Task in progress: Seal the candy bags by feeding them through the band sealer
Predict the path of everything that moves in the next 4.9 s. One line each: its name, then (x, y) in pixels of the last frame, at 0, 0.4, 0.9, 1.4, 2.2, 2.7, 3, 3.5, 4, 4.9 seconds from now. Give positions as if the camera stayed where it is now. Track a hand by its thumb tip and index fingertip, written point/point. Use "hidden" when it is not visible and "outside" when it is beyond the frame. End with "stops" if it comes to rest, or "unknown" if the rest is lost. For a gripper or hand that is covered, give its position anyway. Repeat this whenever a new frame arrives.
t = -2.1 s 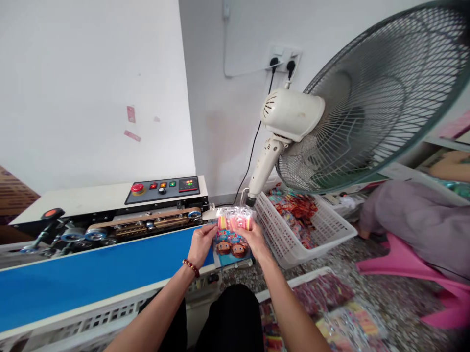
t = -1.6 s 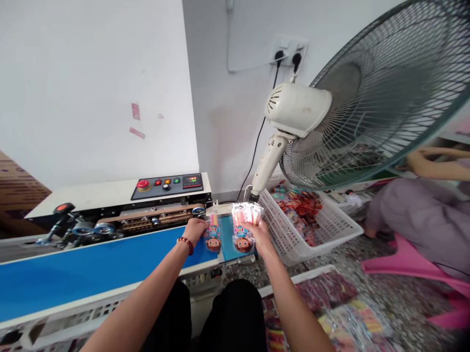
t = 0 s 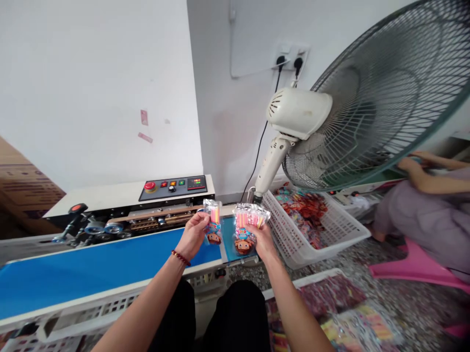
stack of cartoon candy bags: (248, 228) (252, 227) (253, 229) (241, 229) (239, 228) (242, 229) (240, 229) stops
cartoon candy bag: (213, 222) (217, 226) (215, 231) (170, 241) (77, 262) (77, 262) hidden hidden hidden hidden
cartoon candy bag: hidden hidden hidden hidden hidden (223, 232) (207, 232) (157, 242) (157, 242) hidden
cartoon candy bag: hidden hidden hidden hidden hidden hidden hidden hidden (208, 234) (110, 254)
right hand: (244, 224)/(246, 220) (249, 225)/(252, 220) (249, 226)/(252, 221) (237, 226)/(240, 221) (237, 223)/(238, 219) (239, 221)/(241, 218) (238, 222)/(240, 219) (233, 221)/(236, 219) stops

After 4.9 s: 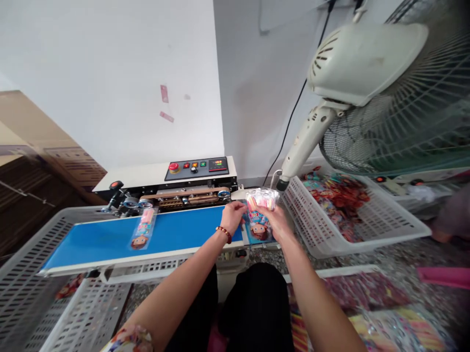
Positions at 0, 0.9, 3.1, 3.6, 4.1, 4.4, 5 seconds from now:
stack of cartoon candy bags: (260, 215) (265, 215) hidden hidden (94, 295) (85, 325) outside
cartoon candy bag: hidden (231, 215) (106, 265) (72, 274) outside outside outside
left hand: (247, 206)/(246, 210) (227, 206)/(225, 209) (111, 269)/(107, 263) (72, 272)/(69, 273) outside/(18, 286) (5, 309)/(40, 292) (16, 326)/(70, 283)

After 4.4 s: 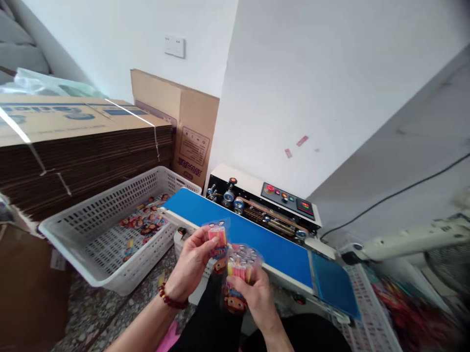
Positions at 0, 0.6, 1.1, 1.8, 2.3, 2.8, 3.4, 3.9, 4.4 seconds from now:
stack of cartoon candy bags: (239, 278) (267, 319) (275, 315) (333, 298) (339, 288) (347, 272) (335, 273) (346, 280) (335, 273)
cartoon candy bag: (217, 248) (256, 292) (268, 287) (341, 274) (317, 258) (283, 239) (247, 219) (247, 219) hidden
cartoon candy bag: hidden hidden hidden hidden hidden hidden hidden (327, 266) (293, 247)
left hand: (221, 238)/(218, 236) (260, 260)/(252, 246) (277, 254)/(262, 252) (326, 261)/(313, 262) (305, 248)/(300, 250) (287, 238)/(281, 235) (334, 261)/(323, 261) (317, 252)/(311, 254) unknown
right hand: (231, 274)/(231, 262) (256, 310)/(255, 294) (263, 311)/(262, 291) (327, 281)/(322, 281) (336, 276)/(333, 277) (339, 264)/(341, 267) (340, 265)/(332, 262) (346, 269)/(342, 267) (335, 262)/(333, 261)

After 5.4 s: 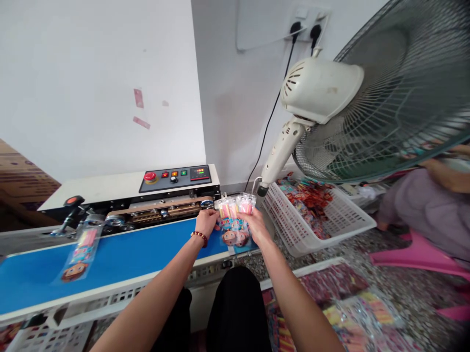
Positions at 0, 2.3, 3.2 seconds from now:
stack of cartoon candy bags: (242, 221) (238, 218) (205, 224)
cartoon candy bag: hidden (207, 223) (97, 249)
left hand: (218, 214)/(220, 219) (197, 216)/(196, 223) (203, 215)/(196, 219)
right hand: (238, 213)/(239, 209) (236, 213)/(235, 213) (267, 245)/(264, 241)

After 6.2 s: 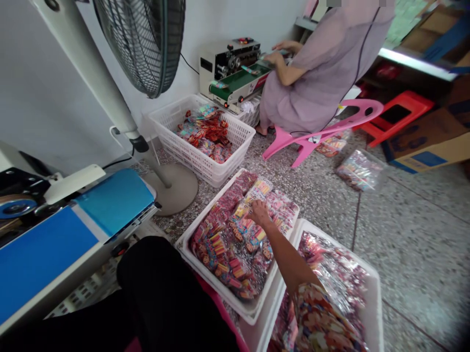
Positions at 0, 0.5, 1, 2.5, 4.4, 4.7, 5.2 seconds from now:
stack of cartoon candy bags: (247, 219) (247, 220) (252, 209) (95, 199) (100, 191) (97, 192) (109, 186)
right hand: (246, 217)/(250, 206) (247, 219)/(248, 215) (253, 212)/(255, 207) (84, 202)/(92, 185) (85, 190)/(101, 180) (79, 192)/(96, 181) (93, 187)/(107, 179)

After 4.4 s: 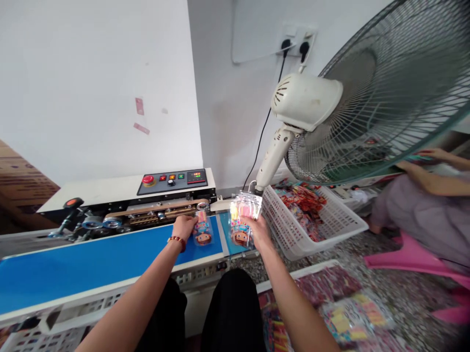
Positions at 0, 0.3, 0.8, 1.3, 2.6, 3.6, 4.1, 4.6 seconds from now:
cartoon candy bag: hidden hidden (222, 224) (189, 229) (11, 270) hidden hidden hidden
cartoon candy bag: hidden hidden hidden (227, 221) (194, 230) (55, 263) hidden hidden
cartoon candy bag: hidden hidden hidden hidden hidden (219, 226) (191, 242) (221, 226)
right hand: (241, 217)/(244, 212) (239, 217)/(242, 212) (241, 215)/(244, 212) (241, 215)/(243, 211) (239, 217)/(240, 213) (237, 221)/(239, 221) (232, 218)/(232, 218) (245, 214)/(246, 213)

